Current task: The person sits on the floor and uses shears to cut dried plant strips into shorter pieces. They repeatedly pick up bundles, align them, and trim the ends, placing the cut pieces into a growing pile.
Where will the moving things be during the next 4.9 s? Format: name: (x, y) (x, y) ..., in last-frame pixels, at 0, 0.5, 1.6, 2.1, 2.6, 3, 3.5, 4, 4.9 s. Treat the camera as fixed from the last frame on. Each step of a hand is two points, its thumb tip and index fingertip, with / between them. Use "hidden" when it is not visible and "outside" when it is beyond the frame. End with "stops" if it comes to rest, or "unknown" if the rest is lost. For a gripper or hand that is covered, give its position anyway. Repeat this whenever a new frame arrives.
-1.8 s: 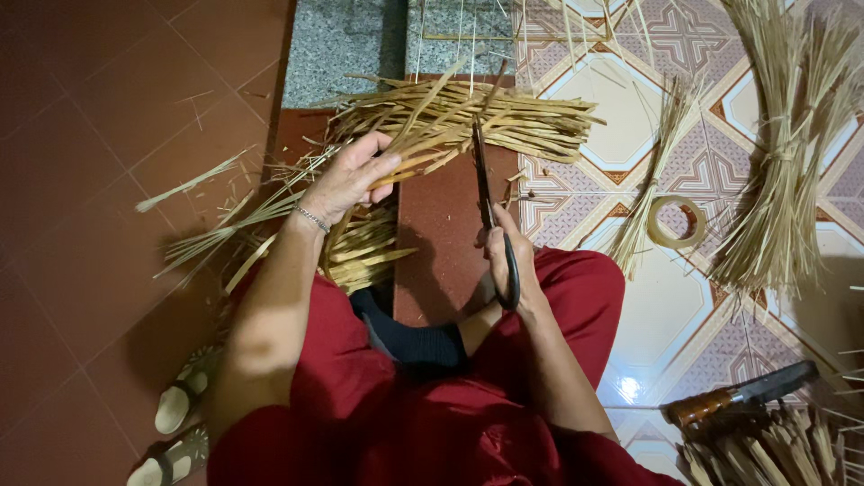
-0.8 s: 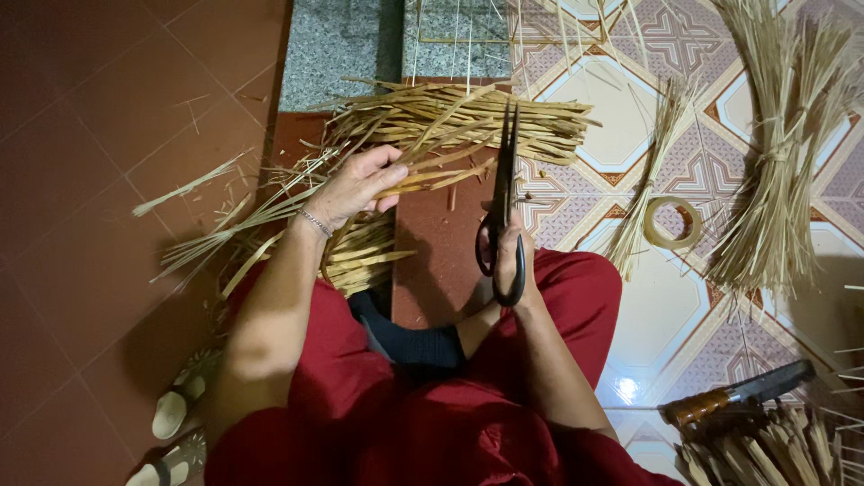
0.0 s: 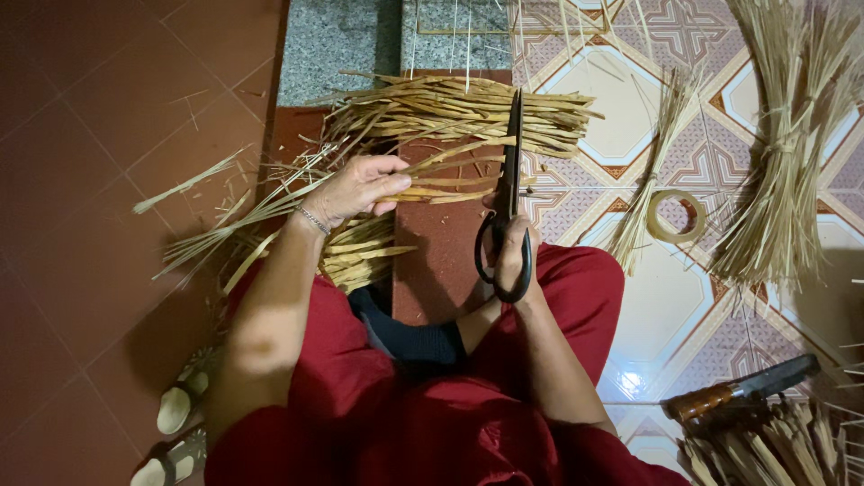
black shears: (509, 205) (510, 203) (469, 237) (466, 208) (469, 219) (453, 255) (461, 259) (467, 252) (467, 252)
small bunch of dried plant strips: (402, 182) (402, 187) (344, 139) (356, 149) (341, 151) (298, 157) (268, 178) (255, 193) (451, 238)
left hand: (409, 183)/(415, 187) (404, 187)/(411, 191) (354, 143)/(367, 147) (370, 158)/(379, 162) (363, 151)/(362, 147) (316, 134)/(320, 139) (234, 131)/(246, 129) (159, 151)/(199, 154) (426, 189)/(422, 188)
right hand: (525, 214)/(487, 199) (526, 220)/(487, 199) (457, 239)/(468, 223) (487, 226)/(450, 192) (461, 222)/(463, 215) (456, 271)/(470, 245) (469, 285)/(472, 262) (386, 254)/(386, 198) (477, 244)/(470, 235)

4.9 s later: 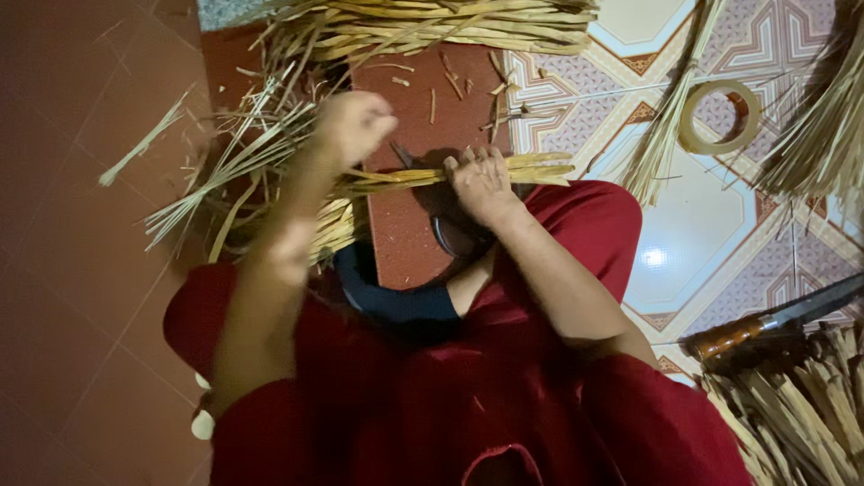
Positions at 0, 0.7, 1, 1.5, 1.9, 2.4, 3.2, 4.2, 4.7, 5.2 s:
small bunch of dried plant strips: (432, 175) (465, 207) (433, 207) (419, 207) (416, 210) (427, 168) (401, 83) (417, 78) stops
left hand: (388, 123)/(385, 120) (514, 116)/(531, 99) (418, 103)/(432, 94) (327, 103)/(325, 97) (458, 162)/(463, 153) (369, 115)/(362, 114) (417, 94)/(415, 96) (431, 19)/(436, 16) outside (256, 51)/(257, 48)
right hand: (463, 180)/(455, 169) (444, 214)/(438, 201) (448, 209)/(441, 200) (445, 208)/(440, 200) (445, 211)/(436, 207) (469, 182)/(461, 165) (497, 105)/(498, 70) (453, 121)/(460, 110) (457, 124)/(461, 114) (460, 124)/(463, 114)

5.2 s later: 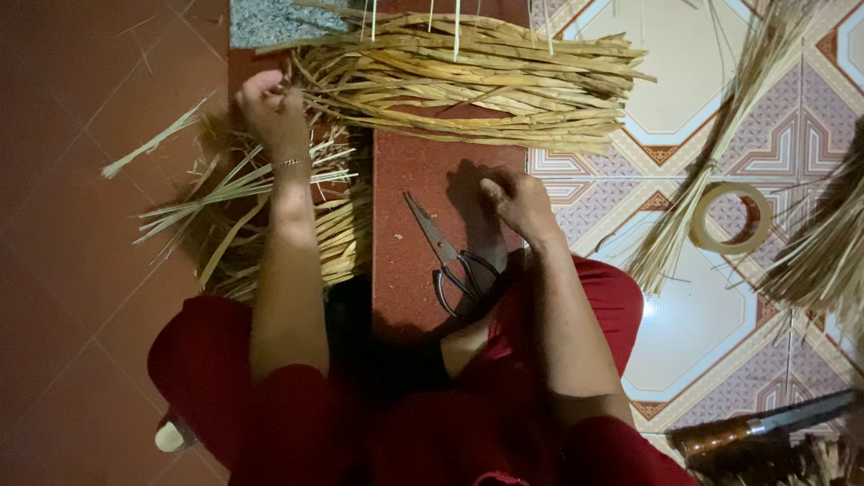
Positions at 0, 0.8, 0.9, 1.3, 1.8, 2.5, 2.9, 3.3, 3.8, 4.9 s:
small bunch of dried plant strips: hidden hidden hidden hidden hidden hidden hidden (307, 259) (287, 210) (447, 227)
left hand: (289, 86)/(291, 83) (474, 124)/(490, 115) (468, 116)/(493, 103) (480, 106)/(492, 99) (319, 238)/(317, 229) (321, 252)/(312, 237) (337, 263)/(321, 232) (332, 258)/(322, 233) (295, 206)/(294, 201) (460, 230)/(461, 220)
right hand: (486, 183)/(490, 172) (486, 173)/(491, 164) (485, 172)/(490, 164) (489, 173)/(493, 166) (500, 186)/(503, 178) (501, 198)/(503, 189) (502, 197)/(507, 189) (500, 199)/(505, 190) (501, 197)/(505, 190) (538, 180)/(537, 147)

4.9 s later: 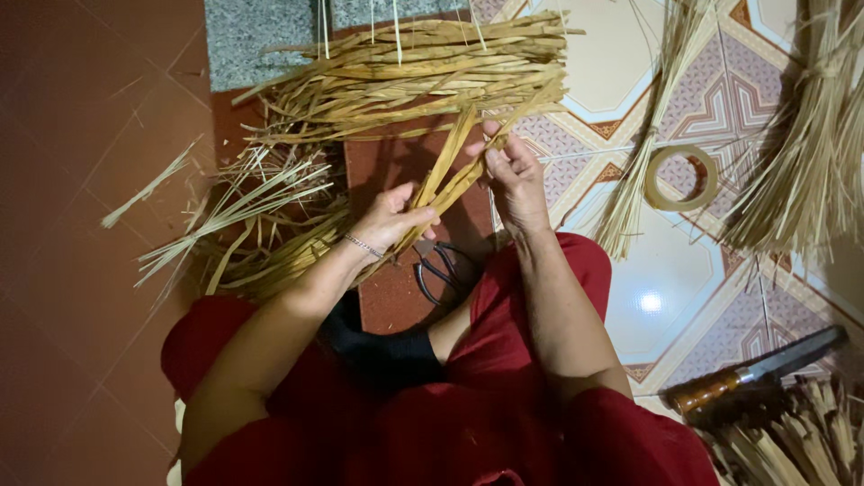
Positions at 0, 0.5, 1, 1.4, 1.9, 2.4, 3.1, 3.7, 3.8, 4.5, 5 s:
black shears: (435, 265) (435, 265) (435, 265) (435, 265) (435, 265) (435, 265) (435, 265) (435, 265) (435, 265) (422, 233) (415, 237)
small bunch of dried plant strips: (421, 209) (425, 217) (422, 225) (431, 214) (438, 219) (441, 229) (429, 228) (390, 171) (378, 163) (277, 162) (276, 137)
left hand: (434, 211)/(434, 204) (425, 227)/(427, 218) (423, 217)/(423, 210) (435, 199)/(435, 183) (441, 214)/(440, 209) (424, 195)/(440, 172) (448, 191)/(451, 189) (409, 162)/(418, 156) (384, 142)/(402, 142) (231, 120)/(303, 140) (294, 137)/(303, 137)
right hand: (493, 151)/(489, 124) (537, 133)/(529, 117) (543, 129)/(531, 124) (493, 153)/(484, 153) (494, 149)/(486, 154) (486, 160)/(477, 161) (464, 172)/(461, 172) (447, 216)/(454, 209) (452, 244)/(464, 231) (460, 238)/(462, 214) (434, 227)/(448, 215)

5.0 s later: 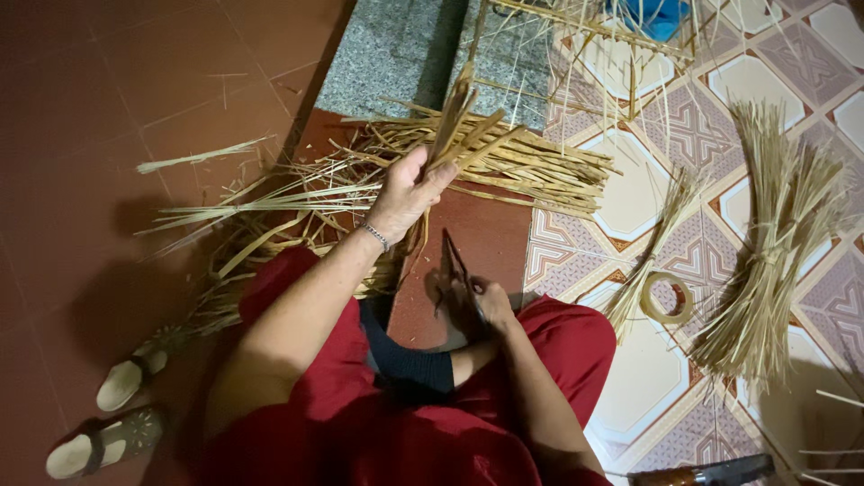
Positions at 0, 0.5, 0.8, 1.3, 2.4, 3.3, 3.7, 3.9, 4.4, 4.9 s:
black shears: (462, 281) (529, 253) (542, 248) (544, 252) (538, 257) (534, 266) (525, 264) stops
small bunch of dried plant strips: (432, 165) (437, 186) (452, 203) (457, 211) (466, 218) (462, 215) (459, 215) (456, 220) stops
left hand: (450, 169)/(446, 172) (461, 194)/(461, 180) (476, 214)/(474, 197) (472, 220)/(477, 211) (481, 223)/(471, 190) (472, 210)/(472, 213) (470, 213)/(475, 213) (472, 220)/(471, 219) (475, 224)/(467, 221) (475, 226)/(466, 225)
right hand: (460, 285)/(468, 280) (534, 267)/(504, 230) (542, 267)/(512, 225) (545, 260)/(509, 245) (537, 277)/(507, 244) (532, 287)/(505, 256) (522, 284)/(495, 254) (519, 283)/(492, 255) (523, 280)/(497, 247) (532, 272)/(497, 259)

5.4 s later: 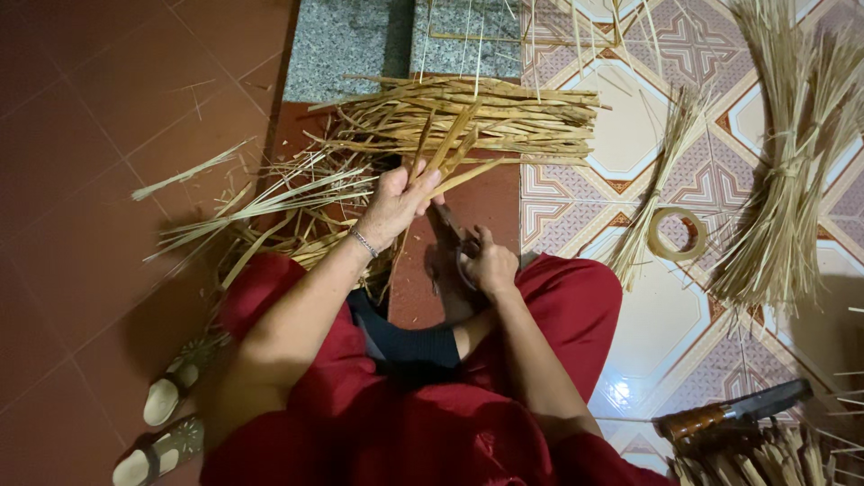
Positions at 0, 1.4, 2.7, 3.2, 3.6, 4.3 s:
black shears: (455, 240) (460, 249) (460, 249) (460, 249) (460, 249) (474, 237)
small bunch of dried plant strips: (421, 182) (452, 210) (433, 187) (360, 191) (341, 184) (294, 115)
left hand: (434, 171)/(440, 177) (459, 208)/(463, 213) (411, 140)/(426, 145) (313, 88)/(328, 83) (292, 85)/(312, 71) (299, 89)/(316, 87)
right hand: (460, 250)/(478, 228) (491, 189)/(486, 188) (491, 216)/(487, 218) (429, 312)/(434, 290) (416, 320)/(408, 309) (476, 272)/(478, 249)

